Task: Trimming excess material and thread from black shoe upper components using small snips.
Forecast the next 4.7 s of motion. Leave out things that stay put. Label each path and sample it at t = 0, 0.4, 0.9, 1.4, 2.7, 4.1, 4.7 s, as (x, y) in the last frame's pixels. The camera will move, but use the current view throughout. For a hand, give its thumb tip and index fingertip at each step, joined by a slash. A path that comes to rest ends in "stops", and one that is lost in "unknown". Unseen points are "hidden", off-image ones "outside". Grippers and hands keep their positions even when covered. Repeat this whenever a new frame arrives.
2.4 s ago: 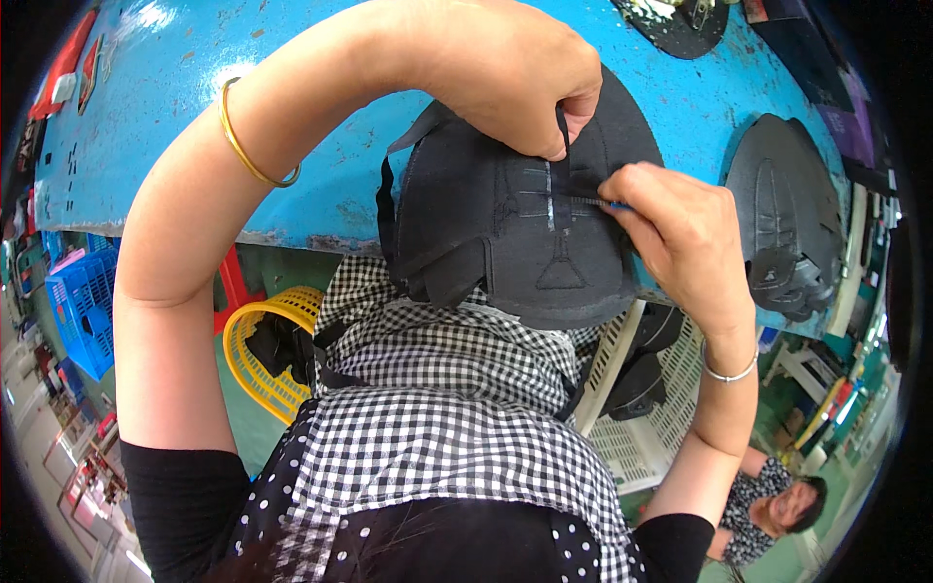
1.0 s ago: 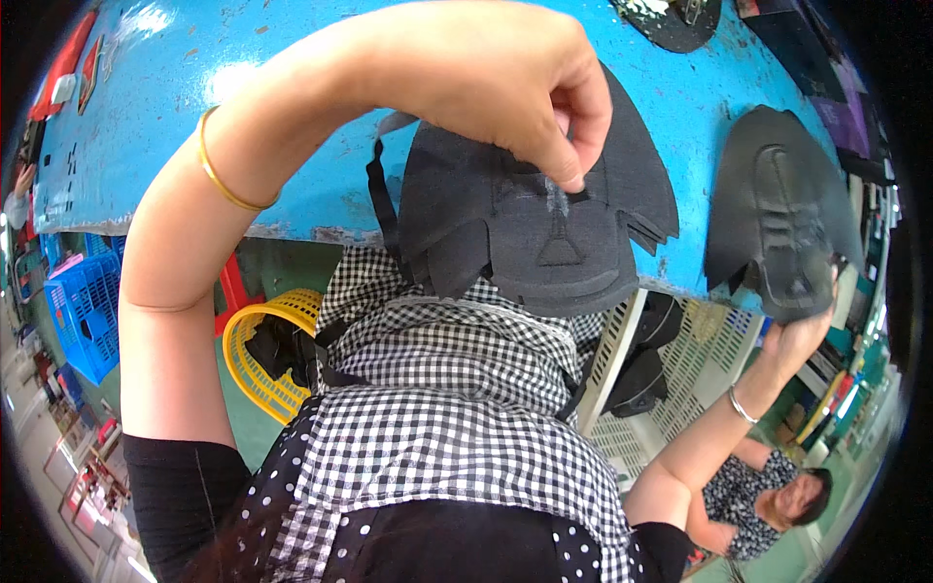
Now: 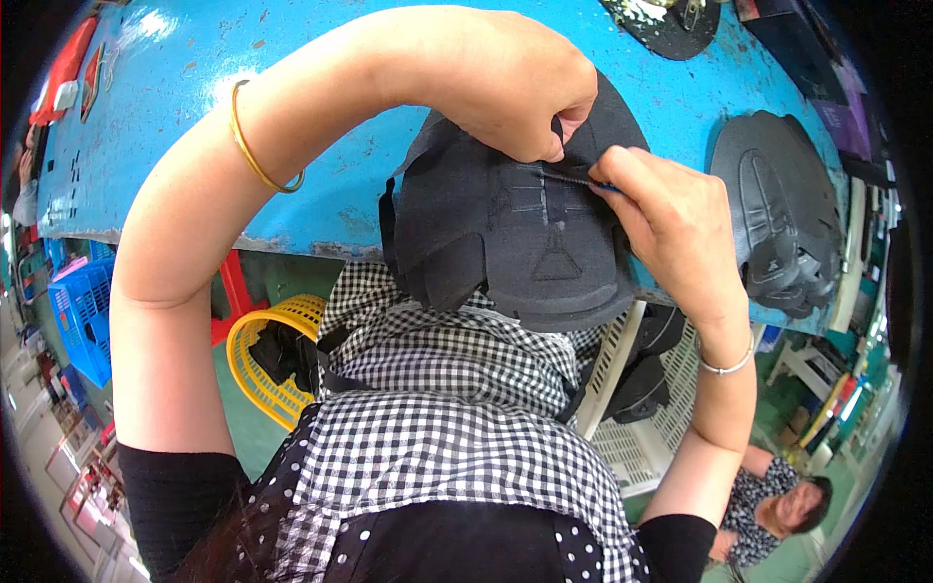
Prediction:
small blue-handled snips: (589, 182) (595, 161) (490, 224) hidden (618, 173) (830, 289) (588, 225)
long black webbing strap: (388, 211) (381, 214) (386, 92) (363, 210) (379, 186) (369, 201) (395, 206)
black shoe upper: (532, 197) (532, 197) (532, 197) (783, 209) (782, 198) hidden hidden
black shoe upper: hidden hidden hidden (558, 214) (558, 214) (770, 194) (773, 218)
left hand: (548, 136)/(521, 131) (542, 143)/(535, 142) outside (538, 198)/(523, 184) (532, 162)/(531, 142) (545, 188)/(532, 168) (543, 184)/(535, 147)
right hand: (598, 195)/(610, 178) (578, 177)/(608, 153) (516, 245)/(535, 190) (831, 271)/(822, 246) (617, 189)/(637, 167) (834, 295)/(828, 278) (604, 233)/(612, 218)

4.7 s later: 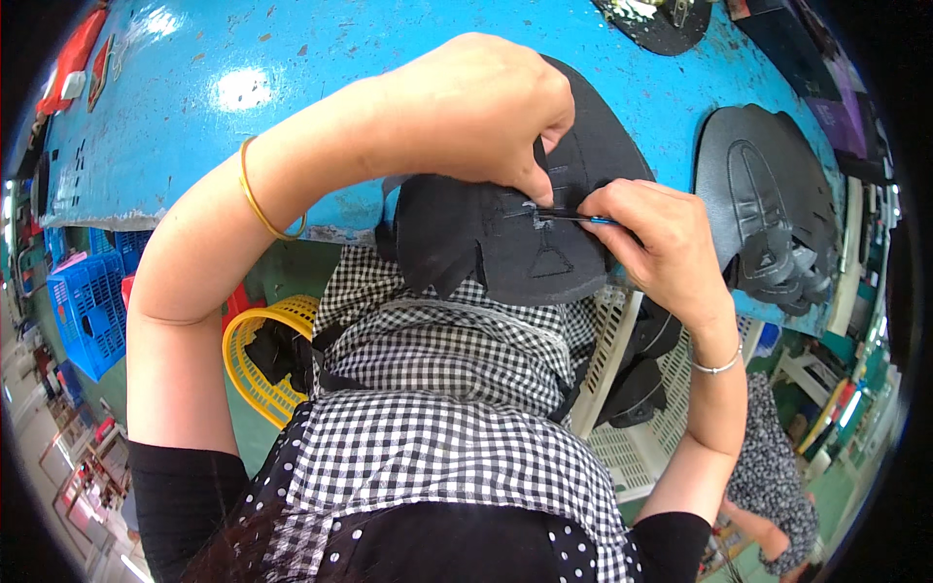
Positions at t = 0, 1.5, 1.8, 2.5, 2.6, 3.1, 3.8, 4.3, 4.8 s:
small blue-handled snips: (580, 217) (487, 217) (517, 223) (581, 237) (583, 241) (590, 166) (489, 225) (489, 233) (528, 234)
long black webbing strap: (389, 197) (366, 103) (356, 196) (386, 203) (385, 204) (388, 204) (362, 115) (354, 125) (379, 191)
black shoe upper: (525, 197) (526, 163) (778, 196) (750, 198) (750, 198) (750, 198) (750, 198) (750, 198) hidden
black shoe upper: hidden hidden (526, 194) (526, 194) (526, 194) (526, 194) (526, 194) (526, 194) (763, 192)
left hand: (535, 177)/(528, 141) outside (554, 191)/(541, 178) (528, 163)/(523, 136) (520, 161)/(518, 138) (522, 149)/(518, 136) outside/(550, 8) outside/(521, 8) (542, 191)/(536, 172)
right hand: (596, 225)/(604, 211) (529, 223)/(533, 189) (820, 262)/(821, 233) (596, 233)/(607, 222) (594, 239)/(604, 227) (594, 180)/(610, 160) (535, 229)/(537, 188) (508, 245)/(522, 187) (827, 263)/(820, 235)

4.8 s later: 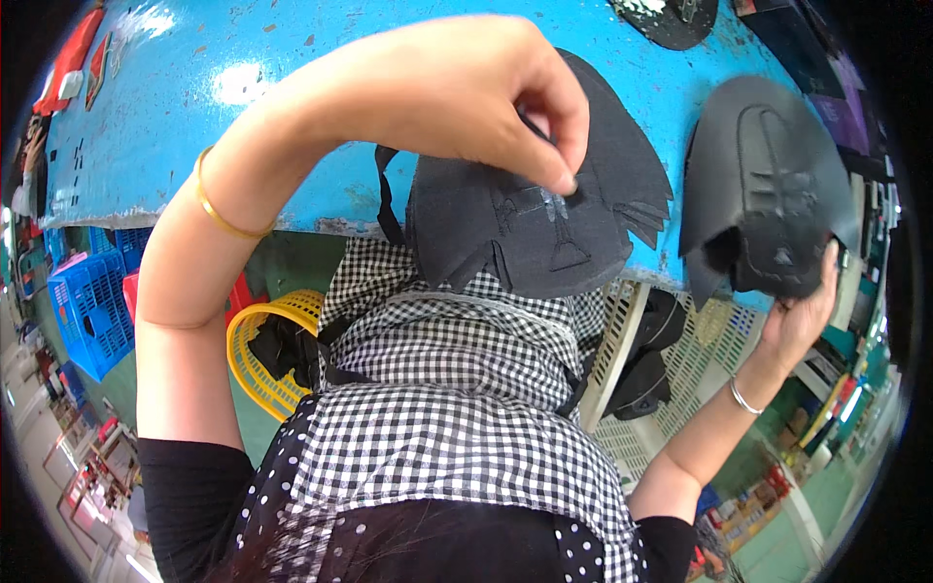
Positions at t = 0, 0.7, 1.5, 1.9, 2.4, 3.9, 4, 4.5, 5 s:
small blue-handled snips: (536, 225) (587, 227) (581, 154) (503, 235) hidden (576, 160) (574, 155) (486, 235) (829, 274)
long black webbing strap: (385, 182) (392, 217) (397, 208) (381, 122) (385, 187) (394, 210) (397, 203) (369, 121) (381, 199)
black shoe upper: (768, 182) (743, 166) (743, 166) (743, 166) hidden hidden hidden hidden hidden
black shoe upper: (539, 197) (539, 197) (539, 197) (539, 197) (785, 170) (733, 167) (733, 167) (733, 167) hidden
black shoe upper: hidden hidden hidden hidden (527, 179) (527, 179) (527, 179) (527, 179) (734, 171)
left hand: (552, 180)/(544, 161) (527, 157)/(519, 122) (524, 129)/(524, 124) outside (562, 157)/(556, 145) (526, 131)/(515, 134) (534, 129)/(526, 131) outside (560, 187)/(550, 167)
right hand: (832, 254)/(824, 226) (602, 229)/(611, 216) (582, 166)/(603, 146) (551, 246)/(542, 194) (820, 235)/(814, 203) (573, 172)/(595, 147) (582, 164)/(601, 145) (530, 244)/(527, 191) (845, 252)/(836, 225)

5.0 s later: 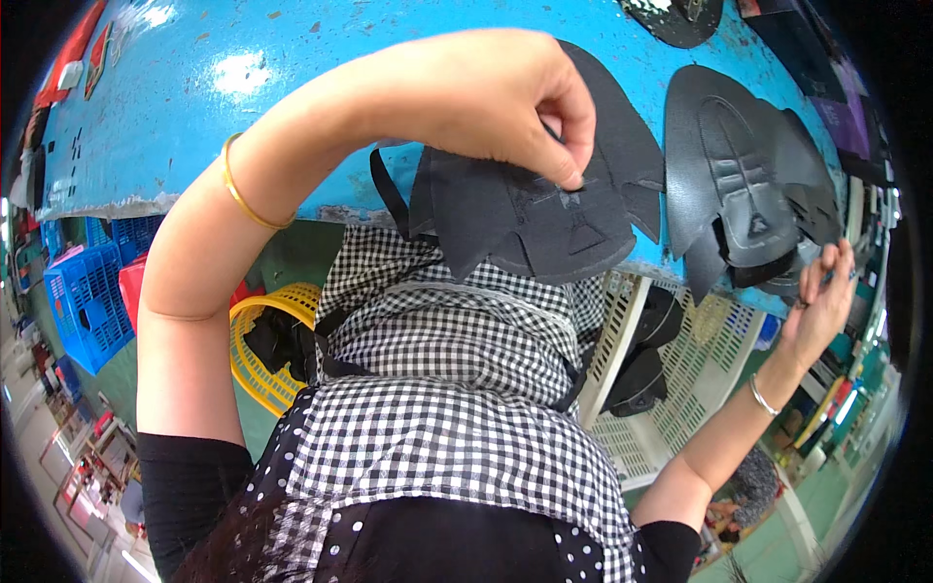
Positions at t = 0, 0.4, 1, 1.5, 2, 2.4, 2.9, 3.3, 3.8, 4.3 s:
small blue-handled snips: (828, 277) (627, 207) (588, 167) (583, 144) (512, 206) (609, 185) (808, 263) (593, 217) (589, 175) (590, 151)
long black webbing strap: (386, 187) (386, 197) (402, 189) (402, 182) (362, 97) (361, 85) (445, 194) stops
black shoe upper: (539, 182) (539, 182) (539, 182) (539, 182) (539, 182) (533, 133) (744, 173) (734, 164) stops
left hand: (568, 180)/(557, 160) (557, 179)/(549, 160) (529, 132)/(527, 113) (533, 121)/(533, 114) outside outside (544, 176)/(545, 163) (548, 157)/(546, 137) (558, 124)/(543, 119) (553, 124)/(551, 119)
right hand: (844, 256)/(835, 229) (634, 212)/(636, 196) (605, 173)/(608, 158) (590, 154)/(612, 137) (548, 219)/(551, 173) (589, 188)/(595, 152) (822, 260)/(818, 235) (606, 224)/(611, 210) (595, 185)/(610, 173) (588, 163)/(615, 152)

